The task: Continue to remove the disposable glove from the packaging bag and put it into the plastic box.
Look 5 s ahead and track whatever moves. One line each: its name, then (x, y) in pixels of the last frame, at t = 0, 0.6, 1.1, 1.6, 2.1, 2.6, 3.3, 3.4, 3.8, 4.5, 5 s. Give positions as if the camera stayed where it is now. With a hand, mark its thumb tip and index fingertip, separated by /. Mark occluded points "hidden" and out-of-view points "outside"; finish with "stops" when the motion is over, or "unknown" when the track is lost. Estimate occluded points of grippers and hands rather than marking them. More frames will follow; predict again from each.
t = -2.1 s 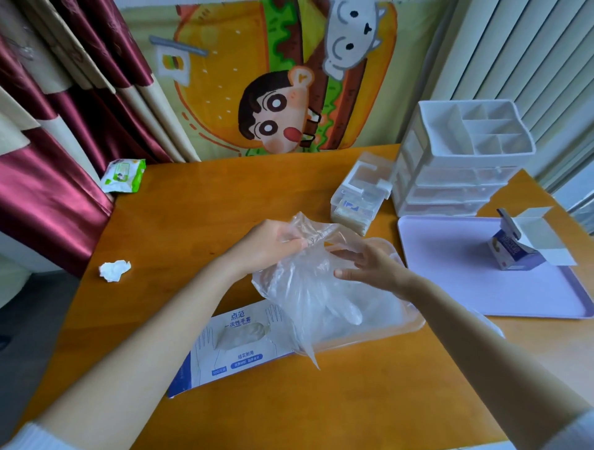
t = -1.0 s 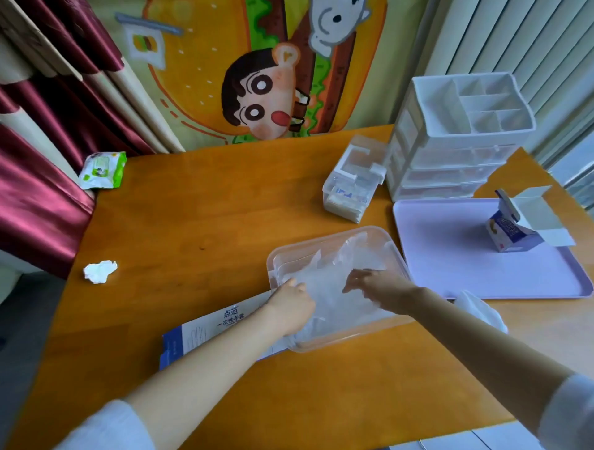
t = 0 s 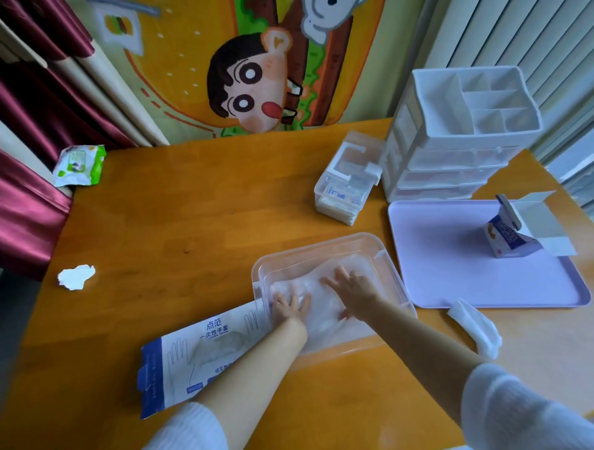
clear disposable glove: (322, 297) (342, 289) (342, 289) (342, 289) (342, 289) hidden hidden hidden hidden hidden hidden
clear disposable glove: hidden hidden hidden (214, 344) (211, 351) (227, 298) (260, 292) (240, 315) (241, 318) (262, 325) (283, 289)
left hand: (283, 337)/(306, 287) (238, 296)/(244, 282) (220, 372)/(208, 323) (222, 365)/(208, 316) (223, 366)/(208, 318) (219, 366)/(208, 317) (245, 306)/(243, 308) (235, 295)/(235, 310) (211, 294)/(217, 291) (256, 281)/(245, 289) (258, 275)/(249, 272)
right hand: (338, 314)/(320, 270) (262, 306)/(257, 298) (226, 342)/(213, 323) (234, 318)/(228, 314) (226, 326)/(213, 327) (228, 250)/(238, 251) (293, 260)/(280, 251) (304, 272)/(281, 245) (265, 273)/(270, 282) (256, 302)/(260, 276) (317, 256)/(311, 261)

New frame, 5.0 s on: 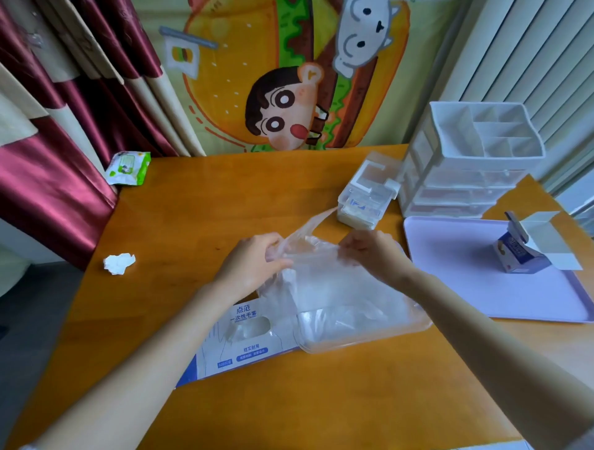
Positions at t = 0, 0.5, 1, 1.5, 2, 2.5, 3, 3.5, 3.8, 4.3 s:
clear disposable glove: (316, 274) (348, 270) (345, 293) (345, 297) (351, 296) stops
clear disposable glove: hidden hidden hidden hidden hidden hidden hidden (245, 331) (244, 328) (249, 316)
left hand: (294, 260)/(287, 257) (317, 291)/(320, 292) (311, 315)/(315, 313) (318, 323)/(330, 295) (336, 297)/(343, 285) (243, 348)/(238, 315) (243, 352)/(235, 324) (244, 351)/(234, 315) (245, 353)/(235, 317) (246, 354)/(231, 319)
right hand: (346, 249)/(340, 252) (397, 268)/(370, 263) (375, 298)/(357, 290) (361, 305)/(355, 276) (356, 286)/(346, 270) (296, 324)/(282, 305) (238, 332)/(243, 325) (260, 308)/(260, 312) (243, 327)/(250, 302) (265, 285)/(271, 287)

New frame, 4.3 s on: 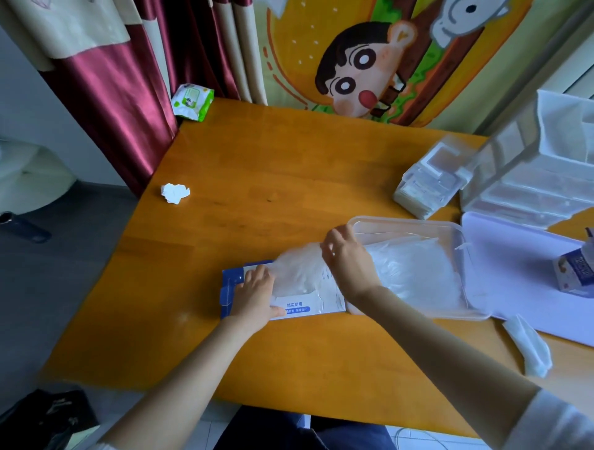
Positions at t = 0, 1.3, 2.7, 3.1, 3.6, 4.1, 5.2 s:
clear disposable glove: (302, 269) (311, 251) (353, 255) (359, 254) (380, 235) (394, 257) (403, 237)
left hand: (287, 304)/(277, 269) (318, 240)/(310, 240) (295, 311)/(311, 281) (322, 242)/(326, 228) (406, 268)/(386, 258) (410, 243)/(411, 248) (381, 238)/(393, 243)
right hand: (323, 242)/(328, 246) (322, 249)/(337, 230) (377, 231)/(372, 236) (389, 232)/(383, 238) (408, 240)/(398, 240) (410, 264)/(407, 212) (445, 260)/(437, 262)

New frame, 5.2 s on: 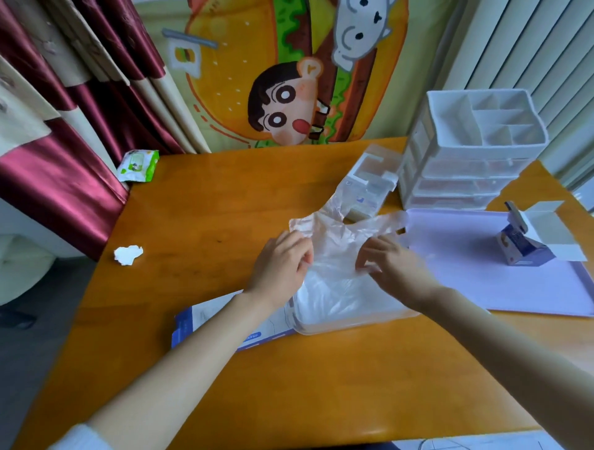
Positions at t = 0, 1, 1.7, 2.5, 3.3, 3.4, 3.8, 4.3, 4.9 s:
clear disposable glove: (336, 251) (342, 291) (361, 280) (361, 280) hidden hidden hidden hidden hidden
clear disposable glove: hidden hidden hidden (236, 315) (275, 274) (279, 270) (292, 264) (300, 275) (302, 284)
left hand: (301, 259)/(308, 262) (316, 308)/(327, 278) (289, 275)/(297, 269) (238, 321)/(227, 306) (280, 274)/(277, 270) (283, 271)/(269, 283) (281, 265)/(267, 279) (287, 272)/(274, 275) (302, 269)/(302, 262)
right hand: (368, 266)/(359, 269) (361, 302)/(347, 265) (318, 280)/(305, 266) (252, 308)/(253, 309) (288, 263)/(286, 274) (292, 260)/(292, 274) (309, 249)/(316, 232) (315, 250)/(312, 257) (316, 274)/(317, 262)

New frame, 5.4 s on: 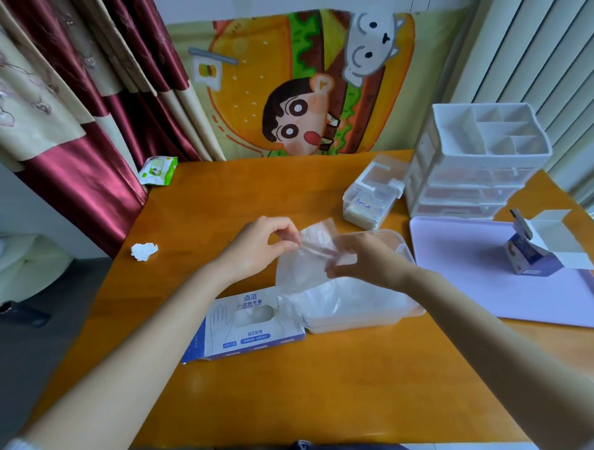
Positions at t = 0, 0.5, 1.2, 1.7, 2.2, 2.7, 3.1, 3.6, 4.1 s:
clear disposable glove: (308, 260) (348, 201) (351, 275) (347, 289) (347, 289) (352, 281) stops
left hand: (299, 242)/(301, 244) (322, 185)/(320, 186) (307, 275)/(319, 278) (324, 295)/(334, 278) (315, 312)/(328, 280) (317, 268)/(328, 252) (249, 325)/(240, 291) (252, 338)/(246, 302) (251, 335)/(244, 297)
right hand: (326, 275)/(326, 262) (371, 191)/(368, 185) (361, 291)/(334, 284) (351, 290)/(345, 276) (368, 308)/(353, 264) (335, 280)/(328, 267) (263, 326)/(247, 307) (265, 314)/(260, 314) (264, 300)/(265, 297)

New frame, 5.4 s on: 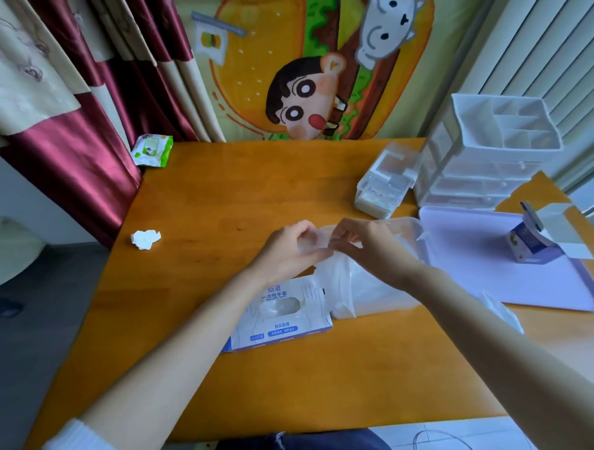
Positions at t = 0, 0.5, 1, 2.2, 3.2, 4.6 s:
clear disposable glove: (336, 269) (372, 262) (418, 279) (386, 246) (368, 274) (375, 269)
left hand: (334, 248)/(323, 238) (345, 232)/(346, 230) (420, 247)/(421, 194) (345, 270)/(354, 273) (335, 297)/(341, 268) (276, 326)/(268, 289)
right hand: (328, 241)/(331, 241) (376, 244)/(393, 255) (400, 256)/(401, 252) (388, 272)/(373, 268) (380, 280)/(368, 252) (289, 312)/(277, 297)

